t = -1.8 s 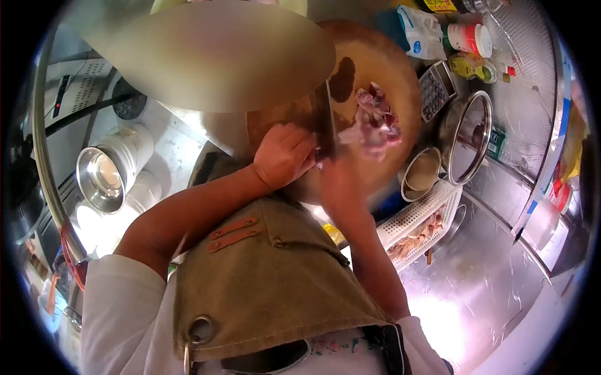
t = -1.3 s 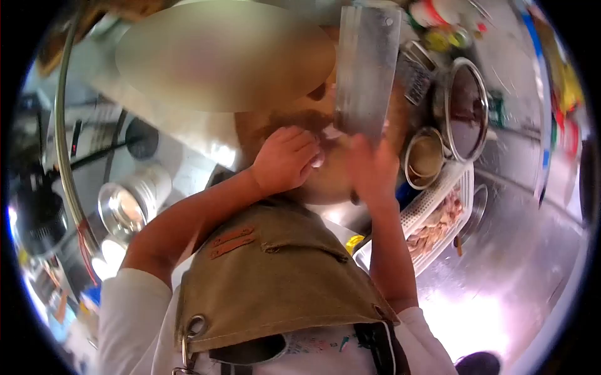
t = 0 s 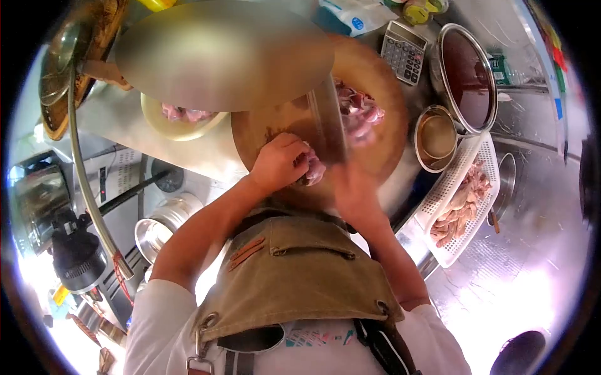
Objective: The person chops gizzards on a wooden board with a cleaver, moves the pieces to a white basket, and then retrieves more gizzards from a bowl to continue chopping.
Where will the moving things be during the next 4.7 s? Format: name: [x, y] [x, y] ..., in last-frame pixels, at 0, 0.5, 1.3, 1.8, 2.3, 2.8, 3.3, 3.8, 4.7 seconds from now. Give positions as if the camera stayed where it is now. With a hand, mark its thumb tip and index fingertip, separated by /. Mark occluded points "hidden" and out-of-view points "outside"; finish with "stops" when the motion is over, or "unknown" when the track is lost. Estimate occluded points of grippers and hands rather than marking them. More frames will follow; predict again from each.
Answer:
steel cleaver: [328, 117] [330, 100] [303, 107] [309, 92] [291, 113] [291, 109] [415, 109] [448, 252] [465, 281]
raw gizzard: [311, 166] [307, 160] [299, 165] [295, 158] [297, 165] [299, 170] [311, 167] [390, 131] hidden
left hand: [304, 160]/[307, 152] [299, 150]/[297, 139] [294, 156]/[294, 144] [282, 160]/[281, 151] [291, 159]/[289, 150] [295, 169]/[293, 164] [303, 169]/[301, 160] [380, 141]/[382, 131] [421, 231]/[419, 223]
right hand: [337, 169]/[343, 170] [331, 160]/[338, 162] [307, 157]/[317, 158] [314, 161]/[326, 162] [302, 164]/[312, 161] [301, 152]/[313, 152] [398, 177]/[397, 182] [419, 283]/[412, 285] [447, 304]/[446, 300]

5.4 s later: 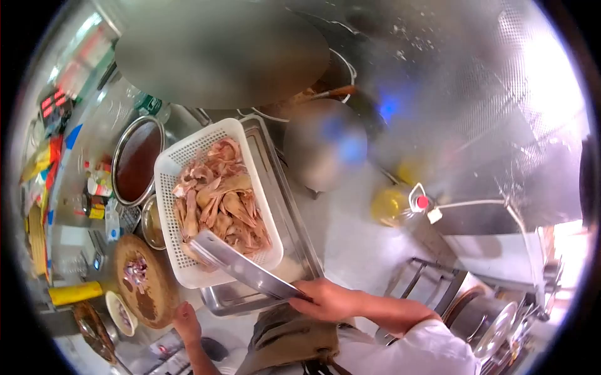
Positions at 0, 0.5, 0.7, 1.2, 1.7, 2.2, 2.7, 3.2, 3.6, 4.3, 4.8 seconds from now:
steel cleaver: [237, 265] [346, 215] [353, 211] hidden hidden hidden [350, 215] [367, 208] [187, 276] [111, 277] [117, 293]
raw gizzard: hidden hidden hidden hidden hidden hidden hidden hidden hidden [115, 315] [129, 296]
left hand: [188, 307]/[187, 304] [184, 295]/[184, 296] [185, 300]/[186, 300] [232, 350]/[237, 355] [247, 356]/[251, 362] [248, 362]/[251, 365] [235, 356]/[235, 356] [151, 330]/[151, 329] [124, 316]/[123, 315] [110, 311]/[111, 308] [136, 305]/[132, 301]
right hand: [294, 303]/[299, 300] [371, 262]/[379, 263] [368, 243]/[370, 244] [351, 193]/[351, 193] [343, 189]/[347, 192] [362, 200]/[364, 201] [365, 231]/[369, 229] [377, 235]/[386, 237] [225, 325]/[234, 331] [126, 308]/[130, 308] [130, 313]/[133, 314]

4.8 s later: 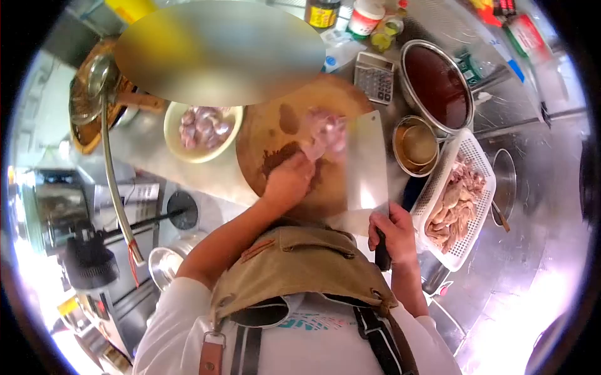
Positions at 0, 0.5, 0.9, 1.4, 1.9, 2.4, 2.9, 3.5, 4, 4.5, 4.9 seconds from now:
steel cleaver: [366, 161] [347, 143] [301, 132] [294, 136] [294, 134] [287, 141] [278, 135] [290, 123] [356, 134] [363, 145] [352, 142]
raw gizzard: [311, 151] [316, 179] [301, 175] [299, 177] [302, 181] [296, 179] [299, 181] [301, 178] [304, 178] [307, 179] [309, 179]
left hand: [307, 170]/[304, 158] [310, 177]/[303, 164] [294, 178]/[291, 169] [294, 171]/[292, 165] [297, 184]/[297, 172] [293, 181]/[289, 174] [295, 176]/[291, 174] [301, 204]/[302, 196] [302, 183]/[303, 178] [303, 166]/[301, 164] [314, 174]/[297, 169]
right hand: [375, 213]/[374, 217] [353, 193]/[355, 194] [316, 178]/[317, 172] [309, 182]/[311, 181] [304, 179]/[308, 176] [305, 183]/[312, 183] [296, 178]/[305, 178] [306, 167]/[315, 167] [354, 186]/[356, 199] [360, 196]/[361, 207] [355, 196]/[358, 206]

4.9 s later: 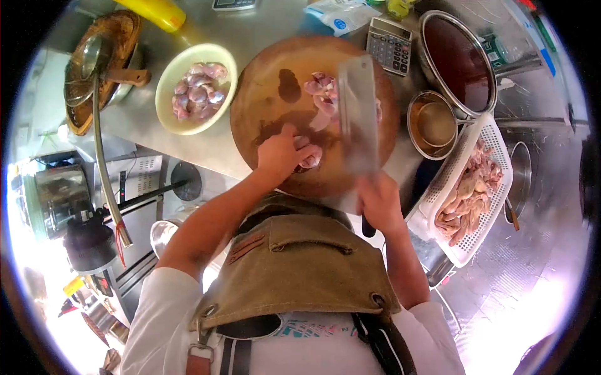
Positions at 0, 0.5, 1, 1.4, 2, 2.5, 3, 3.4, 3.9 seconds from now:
steel cleaver: [358, 114] [292, 108] [282, 111] [300, 102] [285, 126] [278, 114] [352, 64] [440, 145] [389, 133]
raw gizzard: [308, 154] [295, 155] [293, 155] [298, 159] [289, 158] [298, 157] [306, 156] [347, 110] hidden
left hand: [313, 149]/[295, 142] [292, 152]/[290, 143] [292, 157]/[286, 147] [291, 172]/[291, 162] [288, 159]/[282, 154] [295, 168]/[291, 161] [299, 160]/[299, 151] [354, 121]/[345, 110] [212, 100]/[214, 95]
right hand: [358, 177]/[360, 189] [310, 169]/[315, 165] [294, 156]/[303, 154] [310, 151]/[318, 155] [306, 174]/[310, 173] [293, 159]/[303, 155] [350, 132]/[353, 142] [414, 193]/[411, 201] [379, 193]/[376, 208]

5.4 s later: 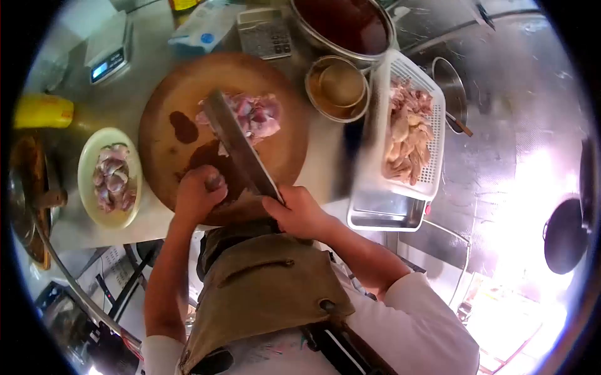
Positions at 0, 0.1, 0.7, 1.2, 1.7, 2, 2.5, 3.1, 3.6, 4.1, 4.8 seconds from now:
steel cleaver: [239, 145] [233, 138] [181, 143] [177, 147] [173, 123] [167, 156] hidden hidden [210, 91] [272, 119] [183, 150]
raw gizzard: [214, 182] [212, 182] [198, 186] [201, 189] [192, 186] [194, 195] hidden hidden hidden [231, 175] [218, 186]
left hand: [223, 185]/[212, 177] [215, 176]/[199, 168] [196, 187]/[191, 176] [198, 190]/[192, 182] [184, 194]/[178, 185] [190, 192]/[184, 189] [215, 173]/[211, 174] [217, 190]/[213, 189] [220, 186]/[219, 186] [226, 178]/[213, 177] [212, 184]/[206, 181]
right hand: [263, 198]/[274, 202] [257, 198]/[267, 200] [210, 194]/[222, 192] [203, 193]/[213, 187] [193, 173]/[206, 177] [197, 202]/[209, 193] [177, 199]/[183, 192] [165, 195]/[168, 187] [242, 146]/[251, 150] [289, 189]/[292, 195] [222, 183]/[232, 180]

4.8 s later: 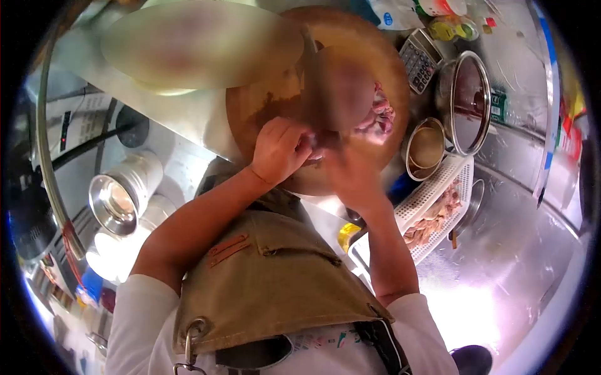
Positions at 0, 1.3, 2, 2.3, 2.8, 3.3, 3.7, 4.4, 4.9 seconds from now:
steel cleaver: [317, 89] [304, 89] [298, 93] [297, 90] [364, 58] [427, 139] [409, 133] [359, 106] [348, 93]
raw gizzard: [313, 148] [307, 147] [308, 147] [306, 150] [319, 142] [351, 99] hidden hidden hidden
raw gizzard: hidden hidden hidden hidden hidden hidden hidden [293, 117] [315, 139]
left hand: [305, 141]/[307, 134] [298, 150]/[302, 141] [303, 145]/[299, 138] [303, 146]/[298, 137] [311, 147]/[307, 140] [348, 104]/[354, 81] [192, 63]/[187, 47] [307, 108]/[304, 92] [317, 136]/[317, 121]
right hand: [330, 155]/[337, 159] [327, 156]/[337, 158] [318, 151]/[327, 152] [312, 145]/[324, 146] [357, 130]/[354, 142] [397, 192]/[390, 203] [380, 192]/[373, 203] [356, 170]/[358, 170] [340, 164]/[344, 166]

